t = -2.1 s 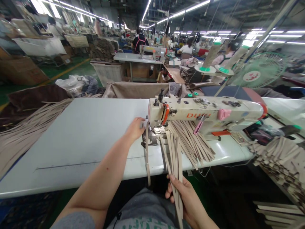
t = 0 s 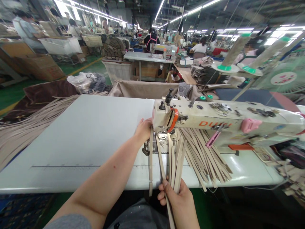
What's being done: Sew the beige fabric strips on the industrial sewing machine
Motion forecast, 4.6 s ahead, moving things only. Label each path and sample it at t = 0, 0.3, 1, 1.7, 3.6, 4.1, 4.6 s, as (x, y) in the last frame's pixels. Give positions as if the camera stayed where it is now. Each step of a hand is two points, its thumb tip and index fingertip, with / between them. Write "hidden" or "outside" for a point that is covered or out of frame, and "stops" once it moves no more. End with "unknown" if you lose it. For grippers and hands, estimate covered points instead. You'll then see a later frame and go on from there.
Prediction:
bundle of beige fabric strips: (175, 168) (175, 168) (175, 173) (175, 181) (172, 174) stops
long beige fabric strip: (151, 159) (152, 159) (153, 160) (153, 159) hidden (145, 155) (146, 155)
right hand: (163, 176)/(166, 179) (163, 176)/(167, 180) (167, 182)/(165, 189) (170, 194)/(165, 190) (164, 185)/(166, 188) stops

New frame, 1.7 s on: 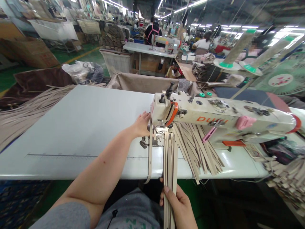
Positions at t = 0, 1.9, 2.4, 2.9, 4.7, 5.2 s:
bundle of beige fabric strips: (170, 172) (168, 165) (168, 165) (168, 166) (169, 170) (170, 170)
long beige fabric strip: (150, 151) hidden (142, 148) (143, 148) hidden hidden
right hand: (165, 183)/(160, 180) (160, 175)/(162, 178) (160, 174)/(162, 177) (161, 175)/(162, 177) (163, 179)/(162, 184) (163, 184)/(163, 184)

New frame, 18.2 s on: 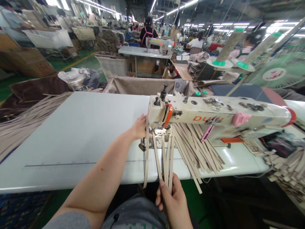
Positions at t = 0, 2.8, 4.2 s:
left hand: (150, 136)/(152, 124) (151, 124)/(154, 116) (152, 137)/(153, 119)
right hand: (160, 177)/(161, 180) (159, 177)/(160, 176) (166, 176)/(160, 181)

